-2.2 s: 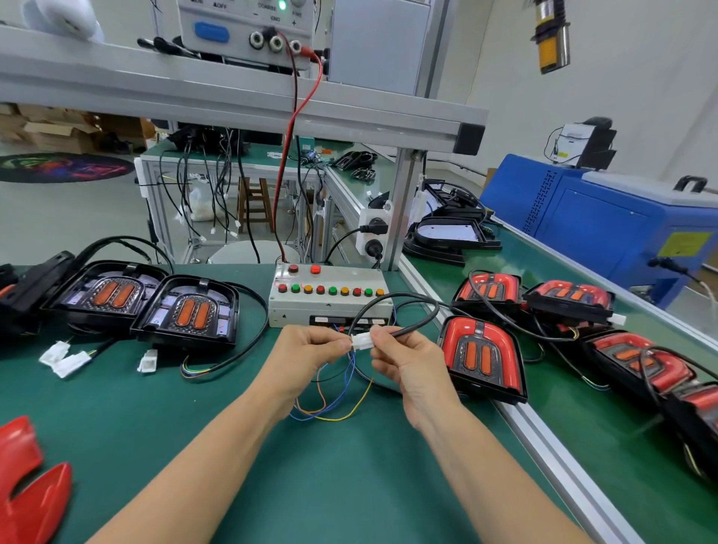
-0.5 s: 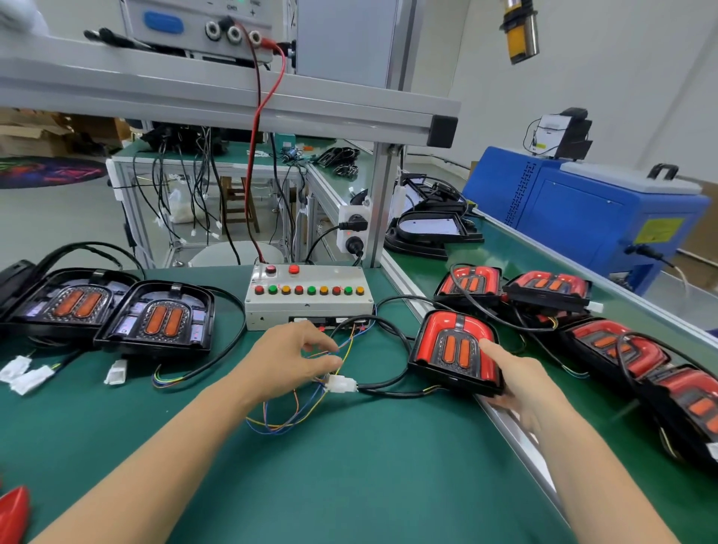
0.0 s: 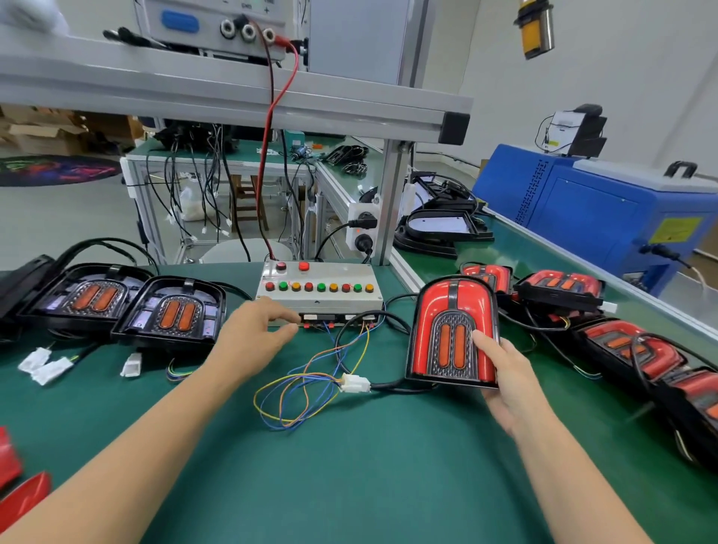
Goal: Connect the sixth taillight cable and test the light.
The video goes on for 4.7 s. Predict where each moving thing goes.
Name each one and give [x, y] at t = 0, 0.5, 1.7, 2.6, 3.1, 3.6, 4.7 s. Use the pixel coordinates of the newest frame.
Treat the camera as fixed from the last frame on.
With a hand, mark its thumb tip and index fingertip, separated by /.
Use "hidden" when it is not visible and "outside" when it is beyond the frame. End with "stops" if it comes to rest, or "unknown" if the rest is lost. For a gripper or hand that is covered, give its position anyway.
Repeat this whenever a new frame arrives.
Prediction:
red taillight with black cable: [453, 334] [436, 337] [434, 338] [421, 342] stops
left hand: [292, 325]/[299, 321] [249, 321]/[262, 282] [257, 306]/[267, 279] [364, 298]/[362, 270] [385, 314]/[360, 277] [385, 314]/[357, 276] [369, 326]/[358, 281]
right hand: [467, 334]/[467, 331] [460, 337]/[442, 331] [480, 330]/[441, 330] [465, 332]/[429, 332] [464, 331]/[430, 329] stops

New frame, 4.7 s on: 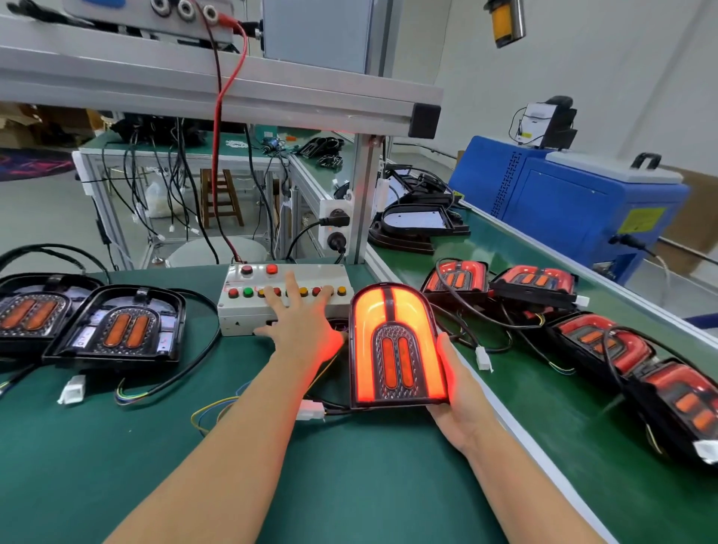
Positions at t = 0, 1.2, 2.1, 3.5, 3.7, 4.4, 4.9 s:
red taillight with black cable: [396, 348] [397, 349] [396, 348] [398, 353] [397, 358] [384, 378] [390, 380]
colored test wires with white connector: [230, 413] [230, 413] [230, 413] [230, 413] [230, 413] [304, 398] [275, 398]
left hand: [342, 331]/[330, 284] [337, 325]/[328, 282] [317, 317]/[327, 280] [315, 308]/[326, 280] [314, 337]/[334, 317] [303, 420]/[314, 415] [262, 424]/[294, 412]
right hand: [438, 333]/[409, 332] [437, 336]/[408, 335] [438, 333]/[408, 337] [434, 336]/[407, 341] [431, 340]/[406, 348] [417, 360]/[395, 376] [417, 362]/[411, 382]

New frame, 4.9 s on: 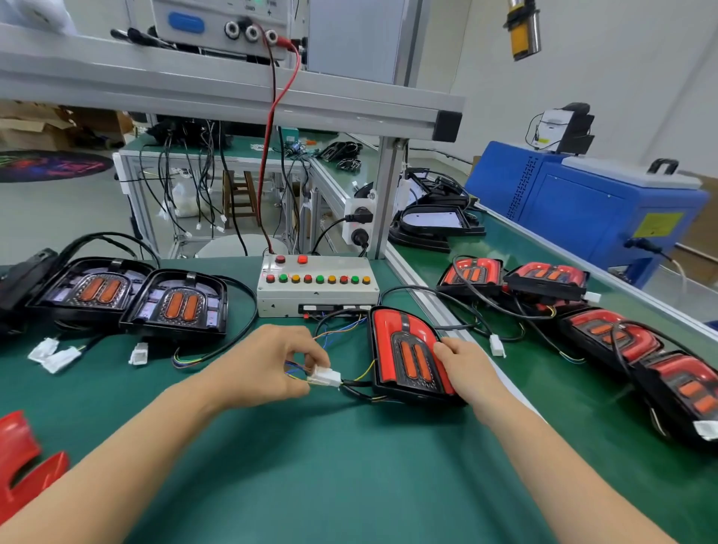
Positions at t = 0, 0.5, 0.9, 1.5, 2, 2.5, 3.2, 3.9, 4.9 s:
red taillight with black cable: [412, 357] [411, 357] [397, 360] [395, 353] [395, 353] [395, 353] [393, 361] [392, 368] [393, 302]
colored test wires with white connector: [309, 370] [300, 350] [305, 355] [303, 348] [306, 352] [282, 355] [296, 336] stops
left hand: [303, 385]/[330, 375] [315, 328]/[326, 328] [299, 345]/[322, 346] [298, 346]/[332, 339] [309, 352]/[326, 344] [294, 323]/[299, 318] [343, 419]/[341, 375] [341, 383]/[349, 384] [376, 314]/[376, 321]
right hand: [436, 343]/[430, 361] [430, 349]/[420, 357] [390, 317]/[386, 322] [309, 345]/[317, 365] [313, 339]/[321, 370] [315, 348]/[327, 377] [391, 329]/[408, 308] [389, 362]/[409, 357] [423, 340]/[412, 343]

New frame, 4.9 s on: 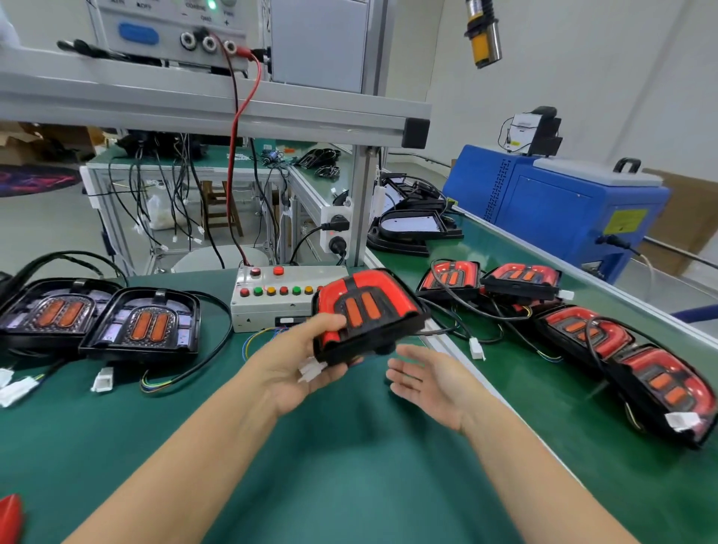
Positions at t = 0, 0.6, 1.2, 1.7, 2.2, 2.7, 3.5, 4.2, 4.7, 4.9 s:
red taillight with black cable: [366, 313] [326, 205] [290, 266] [256, 260] [225, 290] [202, 295] [169, 271] [189, 274] [205, 291] [232, 297]
colored test wires with white connector: [260, 342] [260, 342] [260, 342] [260, 342] [254, 380] [318, 349] [332, 390] [311, 374] [338, 351] [372, 348]
left hand: [350, 326]/[351, 332] [311, 226]/[331, 247] [262, 273]/[291, 277] [234, 290]/[263, 280] [221, 315]/[240, 307] [196, 312]/[216, 313] [160, 292]/[186, 292] [181, 298]/[208, 293] [197, 314]/[225, 314] [220, 323]/[239, 330]
right hand: [401, 347]/[391, 351] [341, 305]/[367, 297] [392, 232]/[379, 233] [350, 295]/[345, 298] [252, 388]/[276, 376] [300, 347]/[301, 358] [414, 374]/[365, 349] [297, 380]/[297, 386] [328, 367]/[318, 352] [330, 339]/[324, 322]

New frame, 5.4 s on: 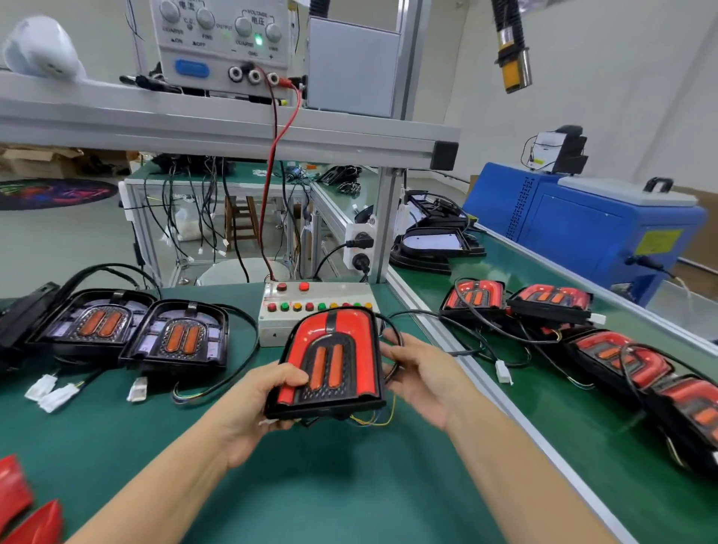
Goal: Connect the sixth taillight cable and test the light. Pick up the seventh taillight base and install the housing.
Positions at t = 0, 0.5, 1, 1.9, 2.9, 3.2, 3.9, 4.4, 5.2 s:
red taillight with black cable: [331, 363] [431, 329] [598, 310] [686, 347] [646, 349] [644, 346] [644, 354] [644, 354] hidden
left hand: [309, 393]/[309, 382] [408, 350]/[411, 333] [563, 320]/[572, 305] [637, 353]/[655, 325] [621, 381]/[643, 344] [617, 376]/[634, 337] [476, 367]/[479, 325] [348, 366]/[345, 319] [169, 325]/[161, 306]
right hand: [382, 351]/[375, 335] [444, 314]/[464, 279] [617, 297]/[639, 274] [705, 340]/outside [663, 333]/[692, 318] [650, 336]/[677, 319] [499, 331]/[511, 309] [361, 344]/[373, 314] [216, 370]/[218, 335]

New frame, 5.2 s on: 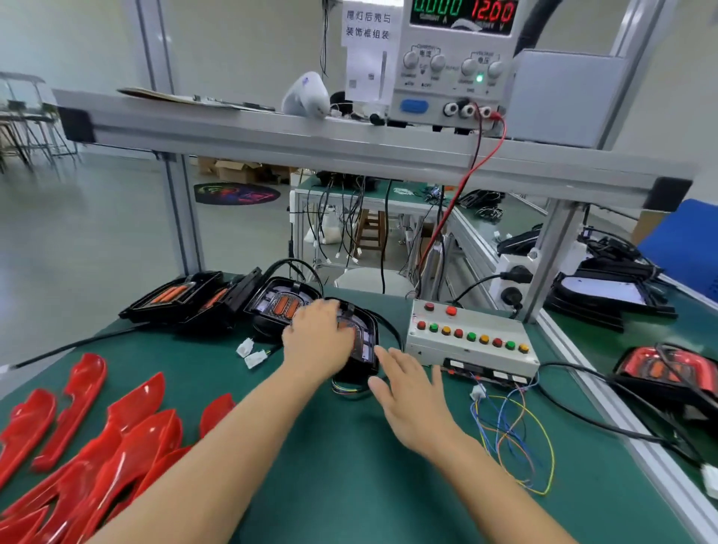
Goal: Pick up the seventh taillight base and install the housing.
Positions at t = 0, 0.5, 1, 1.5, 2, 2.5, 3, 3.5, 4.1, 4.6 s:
black taillight base with orange strips: [350, 339] [345, 334] [354, 342] [361, 338] [380, 351] [397, 381] [405, 413] [402, 415] stops
red curved housing piece: [215, 417] [215, 417] [215, 417] [215, 417] [215, 417] [215, 417] [215, 417] [215, 417] [219, 462] [279, 385]
left hand: [345, 323]/[339, 304] [319, 335]/[314, 338] [326, 344]/[321, 343] [329, 337]/[318, 332] [350, 367]/[358, 374] [330, 361]/[339, 371] [355, 390]/[366, 388] [294, 345]/[314, 347] [213, 409]/[220, 398] [251, 357]/[260, 370]
right hand: [374, 373]/[376, 341] [363, 372]/[366, 348] [385, 357]/[383, 368] [378, 355]/[373, 362] [402, 357]/[391, 354] [429, 385]/[412, 382] [438, 409]/[430, 402] [439, 410]/[450, 383] [334, 413]/[333, 368] [266, 427]/[279, 375]

